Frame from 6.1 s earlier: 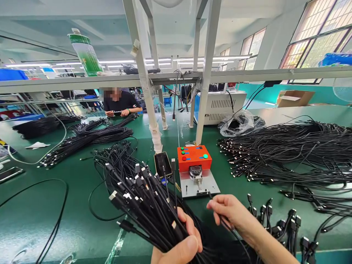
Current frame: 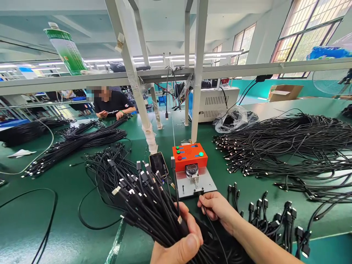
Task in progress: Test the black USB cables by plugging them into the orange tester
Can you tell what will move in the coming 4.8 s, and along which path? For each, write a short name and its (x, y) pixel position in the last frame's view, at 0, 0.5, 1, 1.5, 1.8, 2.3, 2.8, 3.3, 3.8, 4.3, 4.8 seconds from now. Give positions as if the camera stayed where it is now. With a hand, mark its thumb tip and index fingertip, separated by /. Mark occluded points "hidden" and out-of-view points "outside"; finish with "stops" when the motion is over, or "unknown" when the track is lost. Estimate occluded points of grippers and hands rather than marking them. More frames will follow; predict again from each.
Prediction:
bundle of black USB cables: hidden (145, 203) (153, 198) (147, 202) (151, 202) (153, 197) (152, 189) (154, 188) (152, 189) stops
black USB cable: (213, 227) (214, 224) (238, 239) (217, 230) (214, 225) (214, 220) (210, 215) stops
right hand: (198, 196)/(199, 206) (201, 198)/(203, 210) (237, 223)/(224, 220) (204, 200)/(204, 210) (201, 198)/(203, 208) (201, 197)/(202, 205) (199, 196)/(199, 204) stops

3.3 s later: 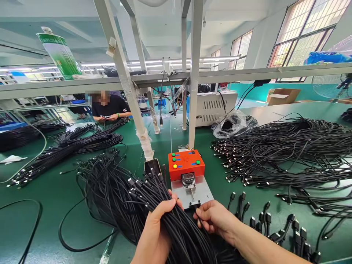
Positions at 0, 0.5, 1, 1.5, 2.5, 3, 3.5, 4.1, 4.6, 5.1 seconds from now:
bundle of black USB cables: (143, 205) (140, 207) (139, 206) (138, 206) (138, 207) (131, 216) (127, 230) (122, 234) (119, 238) (120, 235)
black USB cable: (205, 232) (205, 233) (205, 232) (205, 232) (205, 233) (238, 241) (241, 253) (217, 249) (214, 246) (211, 244)
left hand: (175, 202)/(172, 193) (174, 203)/(172, 194) (174, 203)/(173, 195) (175, 201)/(173, 194) (174, 204)/(172, 195) (164, 222)/(161, 213) (168, 253)/(165, 230) (155, 261)/(154, 239) (154, 258)/(152, 241) (154, 254)/(153, 240)
right hand: (195, 211)/(195, 219) (195, 211)/(195, 219) (195, 211)/(195, 220) (195, 210)/(195, 219) (195, 211)/(195, 219) (232, 229)/(233, 243) (226, 234)/(231, 246) (198, 222)/(205, 227) (194, 217)/(199, 222) (192, 215)/(198, 220)

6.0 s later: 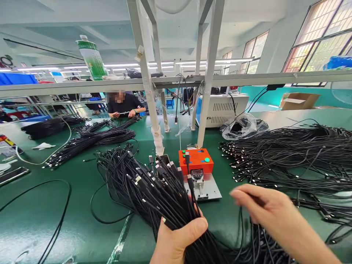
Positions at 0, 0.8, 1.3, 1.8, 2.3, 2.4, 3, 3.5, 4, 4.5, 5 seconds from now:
bundle of black USB cables: (157, 199) (150, 202) (151, 207) (157, 200) (158, 197) (159, 197) (154, 200) (159, 197) (168, 194) (172, 193) (157, 208)
black USB cable: hidden (244, 212) (221, 237) (220, 234) (220, 231) (220, 231) (218, 231) (220, 232) hidden hidden hidden
black USB cable: hidden hidden hidden hidden hidden hidden hidden hidden hidden (258, 233) (251, 204)
left hand: (204, 221)/(191, 201) (179, 210)/(177, 200) (176, 218)/(180, 217) (183, 208)/(188, 202) (181, 203)/(187, 200) (181, 201)/(188, 201) (180, 199)/(186, 196) (189, 208)/(187, 196) (199, 189)/(196, 186) (208, 202)/(200, 185) (189, 234)/(187, 210)
right hand: (226, 196)/(226, 201) (240, 184)/(234, 188) (204, 204)/(207, 215) (203, 203)/(205, 213) (203, 200)/(204, 210) (203, 200)/(204, 210) (203, 199)/(203, 209) (202, 201)/(203, 210) (251, 238)/(254, 241) (246, 228)/(240, 221) (241, 180)/(239, 187)

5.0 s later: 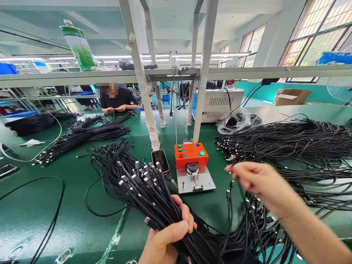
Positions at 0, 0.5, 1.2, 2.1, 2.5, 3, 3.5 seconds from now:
bundle of black USB cables: (151, 199) (150, 201) (150, 201) (157, 191) (153, 191) (157, 189) (149, 202)
black USB cable: (242, 192) (215, 221) (212, 222) (201, 212) (206, 206) hidden hidden
left hand: (183, 222)/(180, 200) (181, 225)/(178, 201) (184, 223)/(178, 200) (190, 200)/(179, 184) (189, 202)/(184, 188) (190, 199)/(180, 182) (181, 218)/(180, 204)
right hand: (233, 171)/(231, 177) (199, 194)/(200, 202) (198, 192)/(199, 201) (225, 193)/(229, 199) (211, 209)/(204, 201) (225, 171)/(212, 162) (220, 175)/(217, 178)

